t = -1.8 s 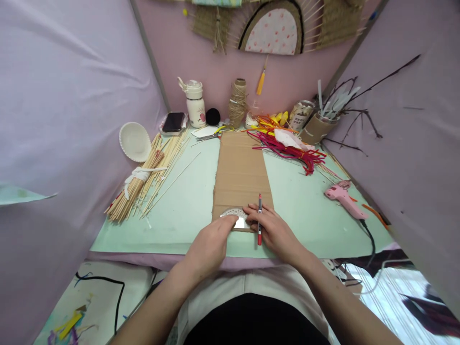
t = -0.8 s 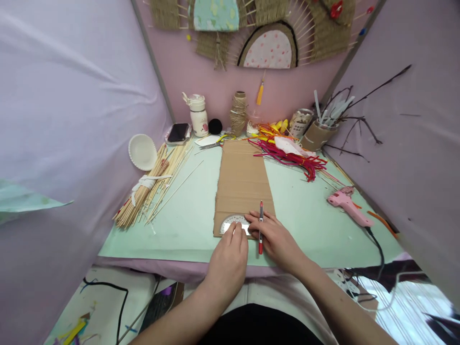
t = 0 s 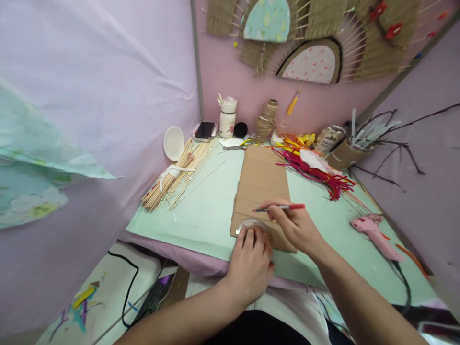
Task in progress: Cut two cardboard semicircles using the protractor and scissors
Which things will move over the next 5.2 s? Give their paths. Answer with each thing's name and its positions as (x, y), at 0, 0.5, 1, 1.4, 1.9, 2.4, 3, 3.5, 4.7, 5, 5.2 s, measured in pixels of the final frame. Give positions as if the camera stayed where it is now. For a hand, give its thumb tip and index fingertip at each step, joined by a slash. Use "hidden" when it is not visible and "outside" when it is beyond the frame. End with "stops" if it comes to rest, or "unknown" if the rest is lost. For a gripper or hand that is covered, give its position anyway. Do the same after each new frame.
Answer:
red and black pencil: (280, 208) (238, 214) (237, 215) (236, 213) (250, 204) (262, 202) (278, 211) (285, 218) (301, 258) (314, 260) (291, 255)
right hand: (268, 207)/(260, 212) (231, 220)/(234, 229) (231, 221)/(233, 231) (231, 219)/(234, 229) (242, 207)/(242, 215) (253, 205)/(254, 214) (268, 212)/(266, 217) (275, 217)/(271, 220) (289, 250)/(285, 254) (296, 249)/(288, 242) (284, 247)/(273, 232)

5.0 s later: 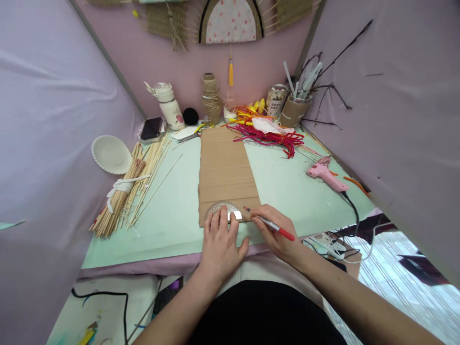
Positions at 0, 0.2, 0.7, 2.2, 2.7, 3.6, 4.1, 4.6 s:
red and black pencil: (270, 223) (253, 226) (249, 231) (225, 231) (224, 230) (256, 220) (265, 220) (271, 220)
left hand: (244, 235)/(234, 214) (244, 234)/(234, 214) (222, 216)/(230, 216) stops
right hand: (253, 220)/(245, 216) (246, 221)/(233, 212) (245, 224)/(233, 213) (214, 231)/(211, 231) (214, 230)/(212, 231) (243, 219)/(243, 225) (254, 217)/(254, 224) (256, 215)/(256, 219)

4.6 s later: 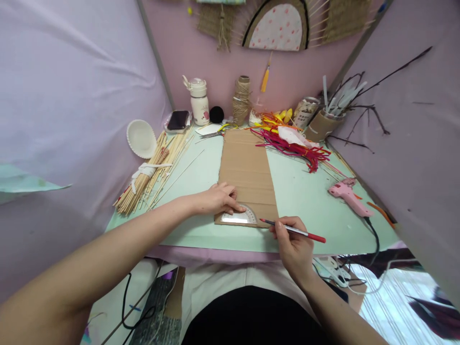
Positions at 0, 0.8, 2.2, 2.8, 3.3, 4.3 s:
red and black pencil: (293, 230) (264, 243) (259, 245) (262, 244) (257, 234) (257, 233)
left hand: (236, 213)/(244, 213) (234, 214)/(244, 213) (235, 213)/(244, 213) (234, 213)/(244, 213) (234, 212)/(244, 213) (239, 232)/(250, 220)
right hand: (277, 222)/(275, 226) (250, 235)/(249, 239) (248, 235)/(247, 243) (251, 235)/(249, 242) (254, 227)/(241, 218) (255, 226)/(242, 221)

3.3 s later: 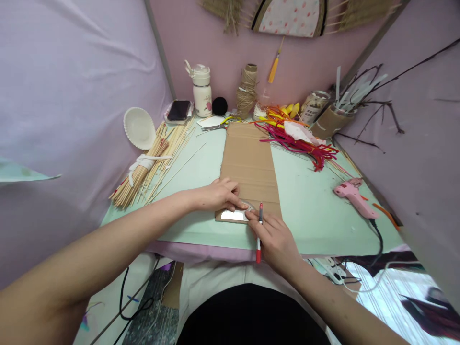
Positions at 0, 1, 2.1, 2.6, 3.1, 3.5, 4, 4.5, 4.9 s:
red and black pencil: (259, 233) (260, 232) (256, 182) (255, 183) (254, 183) (256, 184) (256, 184) (256, 184) (271, 185)
left hand: (236, 209)/(246, 210) (241, 231)/(253, 219) (242, 228)/(248, 221) (241, 228)/(249, 220) (241, 229)/(249, 220) (240, 228)/(249, 220) (240, 229)/(249, 221) (239, 229)/(249, 220) (242, 231)/(250, 226)
right hand: (256, 226)/(243, 216) (258, 225)/(244, 219) (246, 183)/(248, 192) (245, 184)/(248, 195) (244, 186)/(246, 195) (245, 186)/(247, 196) (245, 186)/(247, 197) (246, 184)/(250, 196) (258, 178)/(251, 180)

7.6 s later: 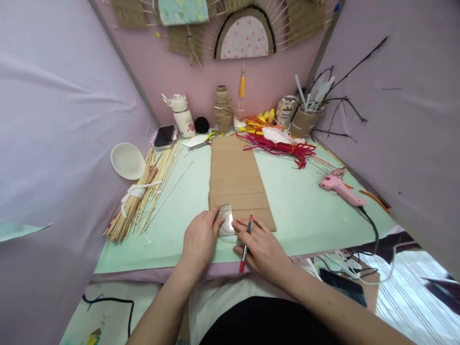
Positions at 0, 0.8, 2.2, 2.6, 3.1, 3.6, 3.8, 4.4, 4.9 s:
red and black pencil: (246, 244) (249, 245) (250, 245) (274, 231) (268, 222) (267, 221) (266, 220) (263, 218) (258, 216)
left hand: (220, 217)/(220, 207) (228, 228)/(232, 218) (232, 234)/(235, 224) stops
right hand: (238, 245)/(234, 242) (241, 241)/(234, 236) (242, 242)/(235, 237) (262, 223)/(251, 219) (257, 214)/(247, 216) (255, 213)/(246, 215) (255, 213)/(246, 215) (252, 213)/(249, 214) (248, 214)/(248, 218)

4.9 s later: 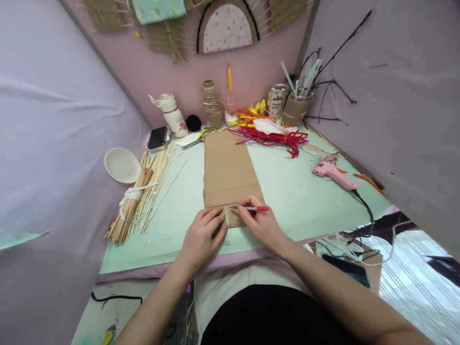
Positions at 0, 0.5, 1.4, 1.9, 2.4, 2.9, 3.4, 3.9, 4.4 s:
clear plastic protractor: (223, 222) (222, 222) (222, 223) (222, 222) (221, 222) (221, 223) (221, 226) (275, 180) (285, 183)
red and black pencil: (250, 208) (246, 208) (244, 209) (242, 216) (243, 222) (255, 240) (239, 243) (308, 202) (277, 195)
left hand: (225, 225)/(229, 218) (225, 225)/(228, 218) (225, 225)/(228, 218) (225, 226)/(228, 219) (225, 225)/(229, 218) (225, 225)/(229, 217) (217, 223)/(225, 217) (201, 216)/(203, 205) (195, 205)/(197, 198)
right hand: (239, 206)/(240, 210) (236, 206)/(237, 211) (234, 208)/(233, 210) (233, 213)/(230, 214) (233, 220)/(232, 222) (244, 234)/(244, 242) (228, 251)/(226, 250) (289, 203)/(279, 202) (262, 202)/(261, 192)

